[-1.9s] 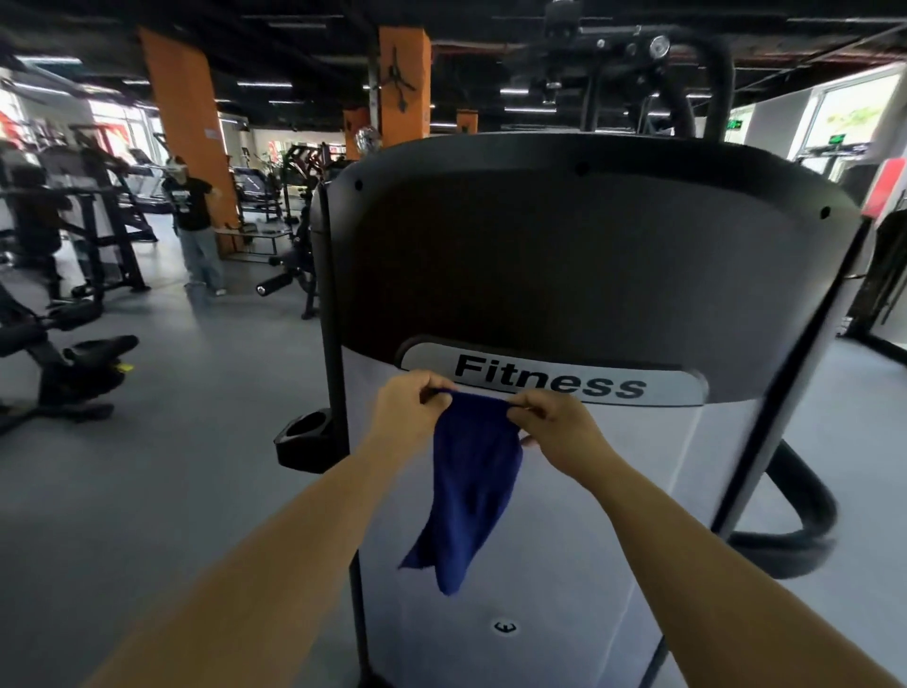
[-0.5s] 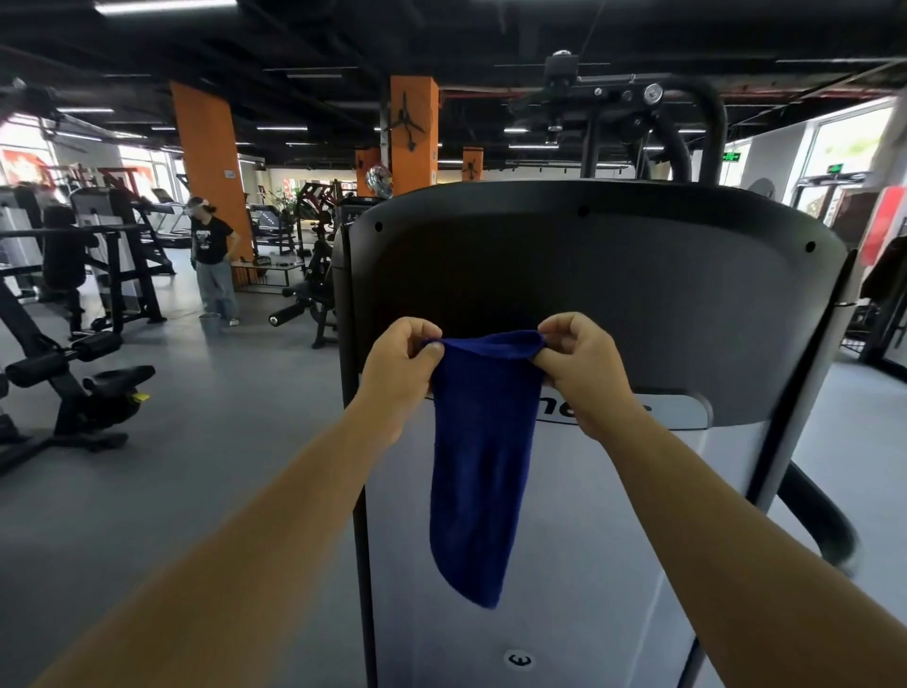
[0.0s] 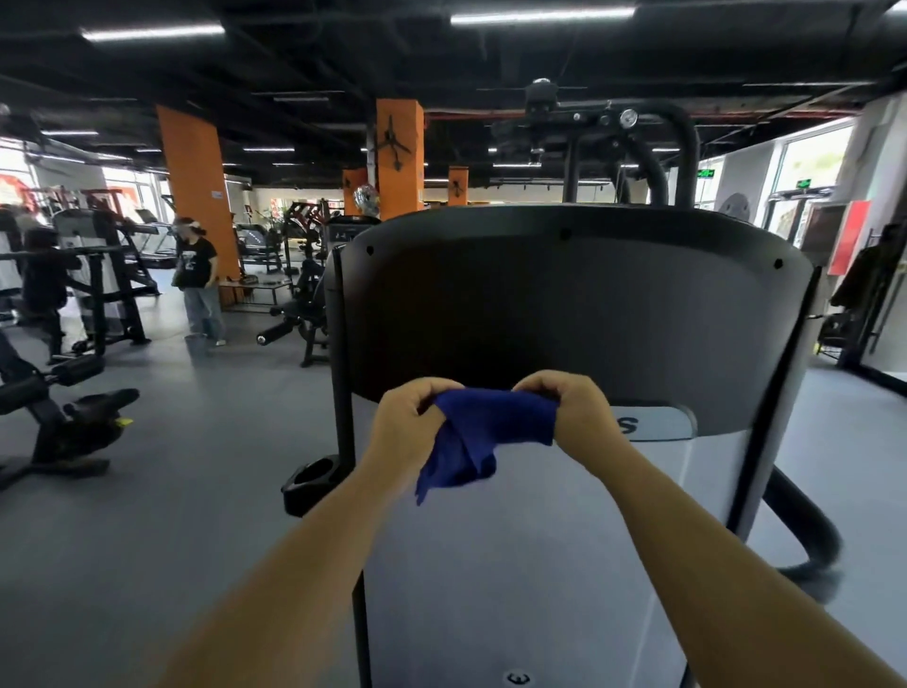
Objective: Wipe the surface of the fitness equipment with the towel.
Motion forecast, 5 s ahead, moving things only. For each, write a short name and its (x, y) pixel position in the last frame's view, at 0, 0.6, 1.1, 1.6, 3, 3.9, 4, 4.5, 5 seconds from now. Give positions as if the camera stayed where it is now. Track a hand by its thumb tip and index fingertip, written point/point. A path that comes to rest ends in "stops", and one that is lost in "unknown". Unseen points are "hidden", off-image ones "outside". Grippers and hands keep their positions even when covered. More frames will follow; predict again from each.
blue towel: (475, 433) (491, 415) (475, 420) (463, 426) (375, 267) (354, 294) (349, 279) (483, 245) (685, 261)
left hand: (445, 402)/(463, 388) (432, 381)/(447, 371) (425, 358)/(447, 353) (403, 364)/(435, 369) (416, 281)/(379, 237) (389, 300)/(358, 267) (386, 284)/(353, 249) (548, 247)/(516, 198) (749, 294)/(745, 220)
right hand: (534, 401)/(514, 395) (520, 363)/(503, 333) (536, 348)/(505, 348) (525, 340)/(483, 358) (468, 289)/(464, 235) (439, 254)/(451, 211) (446, 267)/(449, 219) (600, 299)/(605, 241) (764, 328)/(803, 270)

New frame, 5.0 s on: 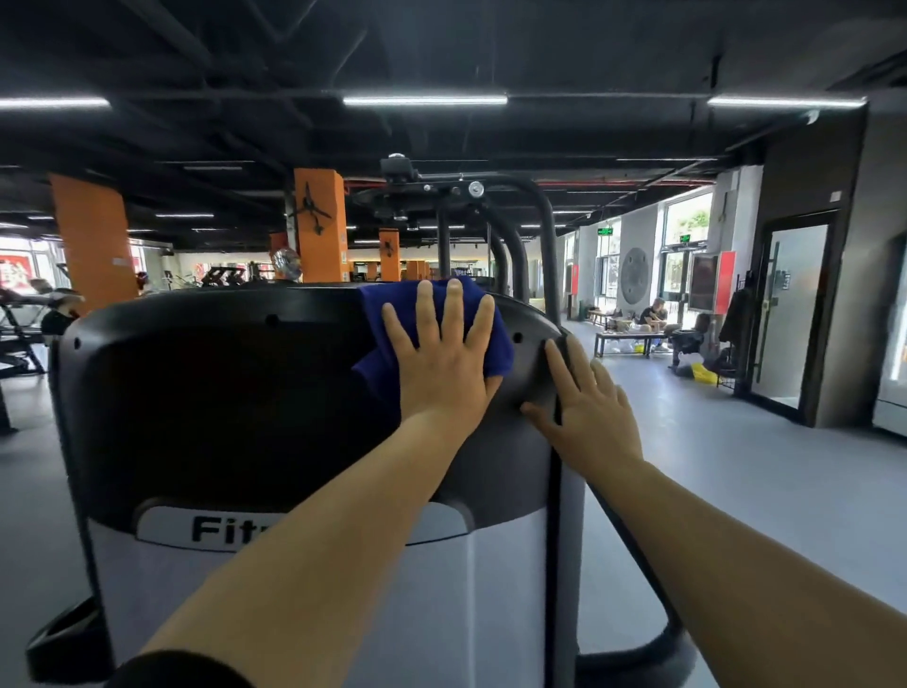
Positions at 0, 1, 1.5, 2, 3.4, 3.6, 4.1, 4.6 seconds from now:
blue towel: (432, 338) (538, 378) (543, 487) (413, 476) (459, 390) (470, 403) (309, 421) (92, 372)
left hand: (501, 368)/(481, 293) (570, 418)/(592, 363) (546, 525)/(592, 484) (437, 527)/(467, 465) (481, 435)/(505, 380) (481, 449)/(508, 399) (323, 474)/(338, 415) (121, 408)/(107, 342)
right hand: (526, 401)/(555, 339) (550, 491)/(578, 441) (561, 536)/(570, 500) (499, 444)/(540, 416) (523, 450)/(553, 418) (531, 448)/(563, 422) (383, 412)/(439, 395) (165, 406)/(179, 353)

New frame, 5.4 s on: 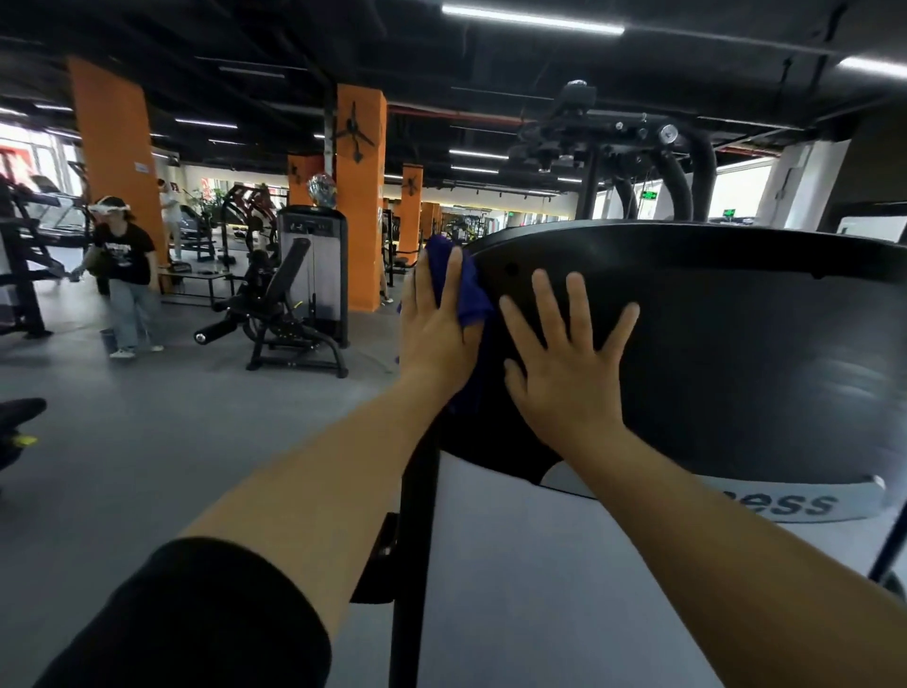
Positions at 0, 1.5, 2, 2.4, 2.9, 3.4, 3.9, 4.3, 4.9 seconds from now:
blue towel: (453, 301) (432, 489) (427, 580) (429, 624) outside outside outside outside outside
left hand: (477, 315)/(452, 256) (475, 518)/(448, 472) (462, 598)/(437, 560) (457, 634)/(437, 600) outside/(423, 671) outside outside outside outside
right hand: (509, 362)/(513, 300) (466, 546)/(474, 486) (467, 609)/(467, 559) outside/(487, 642) outside outside outside outside outside

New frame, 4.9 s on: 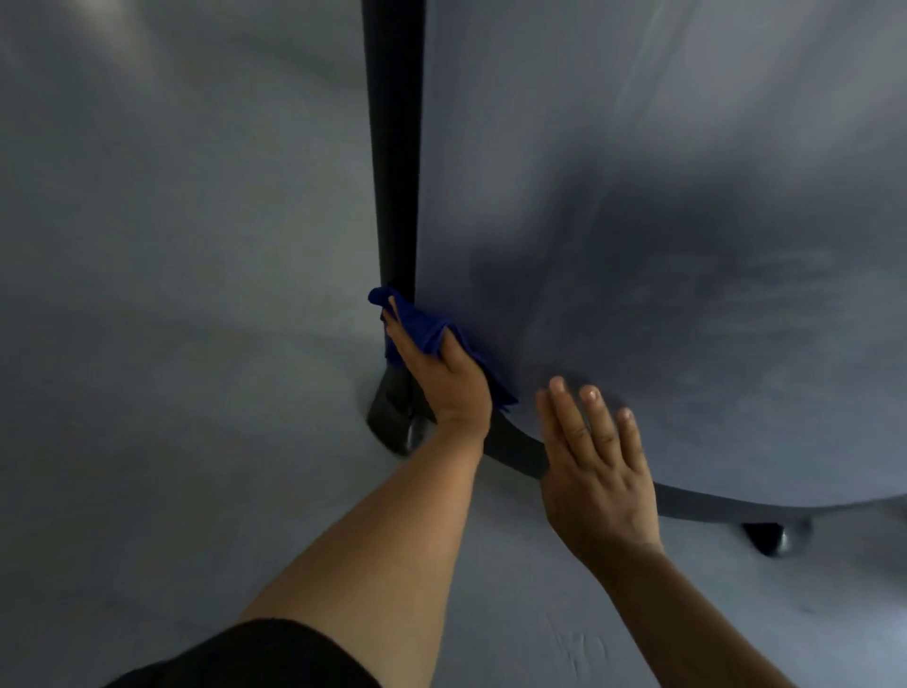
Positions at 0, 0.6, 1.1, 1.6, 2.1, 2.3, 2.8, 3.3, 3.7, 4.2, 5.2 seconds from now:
blue towel: (432, 338) (544, 437) (647, 476) (700, 496) (699, 495) (740, 502) (801, 493) (904, 479) outside outside outside
left hand: (441, 327)/(393, 316) (534, 414)/(477, 415) (630, 450)/(583, 456) (686, 462)/(669, 461) (668, 473)/(628, 471) (699, 467)/(659, 455) (747, 488)/(636, 444) (775, 499)/(806, 423) (736, 483)/(804, 429) (901, 472)/outside outside
right hand: (569, 458)/(557, 386) (634, 544)/(641, 473) (715, 560)/(701, 540) (731, 544)/(732, 508) (753, 500)/(719, 481) (742, 534)/(779, 506) (796, 484)/(785, 490) (867, 487)/outside (882, 492)/outside outside outside

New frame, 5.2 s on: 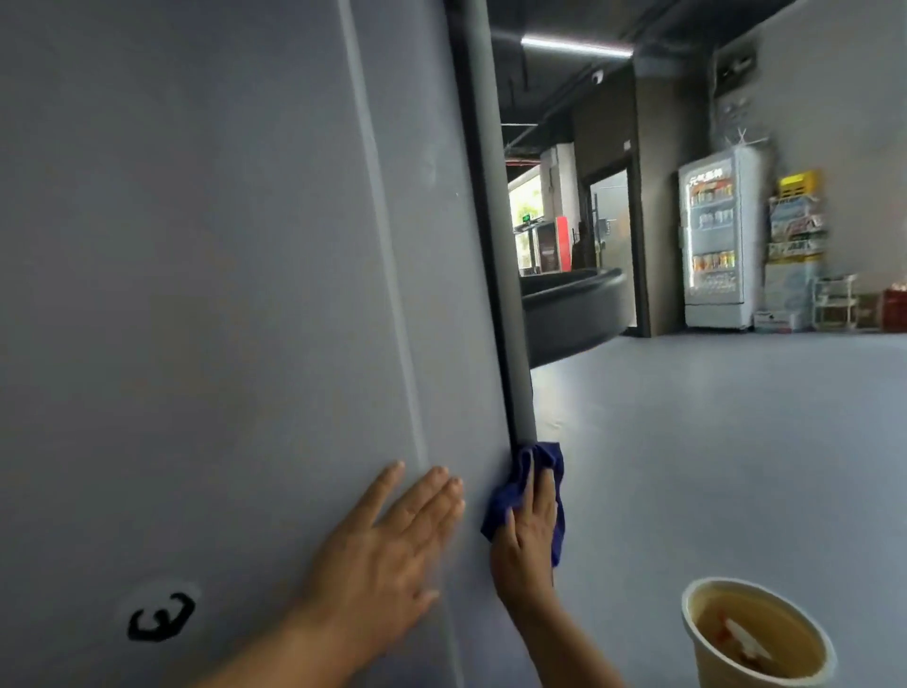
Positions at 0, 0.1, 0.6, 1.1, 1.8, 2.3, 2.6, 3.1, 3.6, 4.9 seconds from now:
blue towel: (527, 494) (501, 370) (494, 264) outside outside outside (479, 84) (499, 270) (533, 488) outside
left hand: (422, 601)/(436, 501) (442, 444)/(451, 353) (355, 172)/(389, 94) outside outside outside (414, 201)/(396, 98) (441, 448)/(427, 368) (457, 550)/(445, 465) outside
right hand: (508, 518)/(537, 457) (481, 382)/(519, 333) (443, 236)/(516, 223) outside outside outside (475, 100)/(493, 56) (498, 289)/(509, 242) (521, 509)/(538, 460) outside

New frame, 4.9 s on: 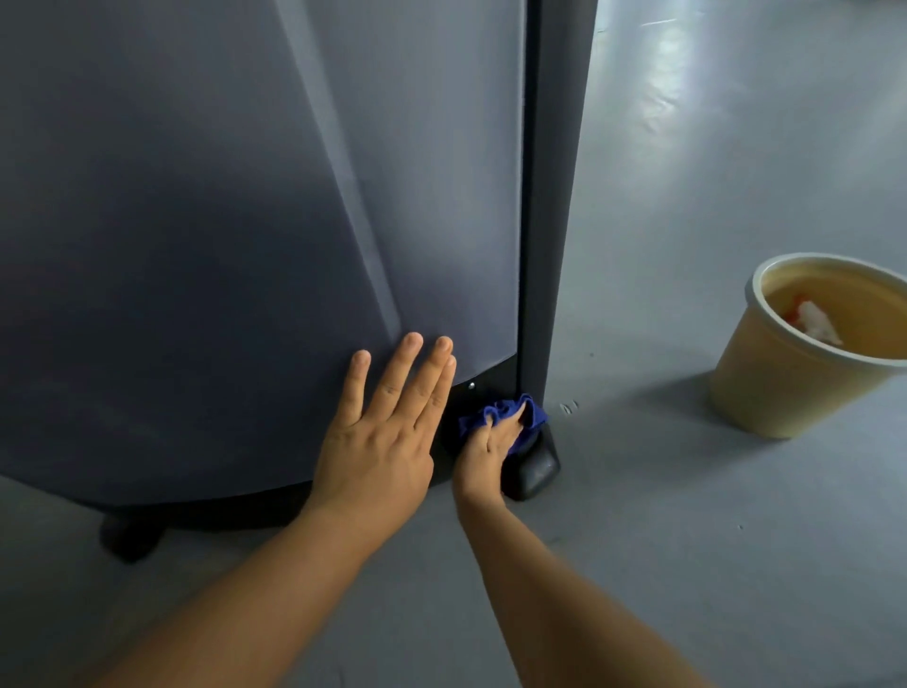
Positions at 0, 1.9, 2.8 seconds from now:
blue towel: (506, 421) (448, 463) (180, 526)
left hand: (412, 430)/(441, 350) (216, 514)/(254, 459) (139, 536)/(128, 542)
right hand: (487, 421)/(522, 402) (424, 455)/(454, 455) (201, 517)/(195, 503)

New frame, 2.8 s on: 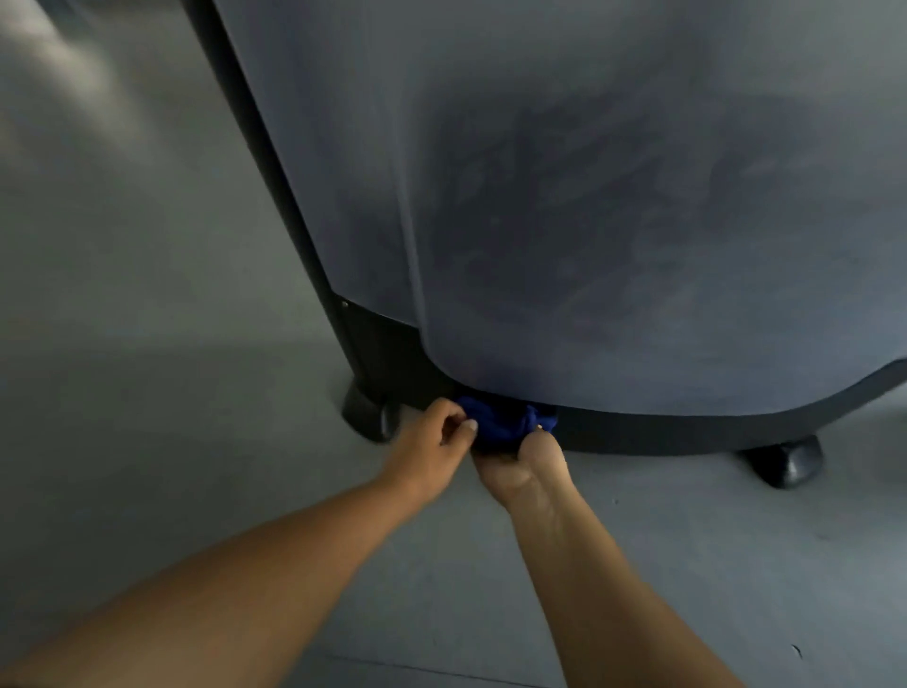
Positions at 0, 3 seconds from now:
blue towel: (503, 423) (470, 424)
left hand: (472, 422)/(463, 425) (457, 388)/(443, 392)
right hand: (521, 419)/(502, 404) (648, 421)/(607, 426)

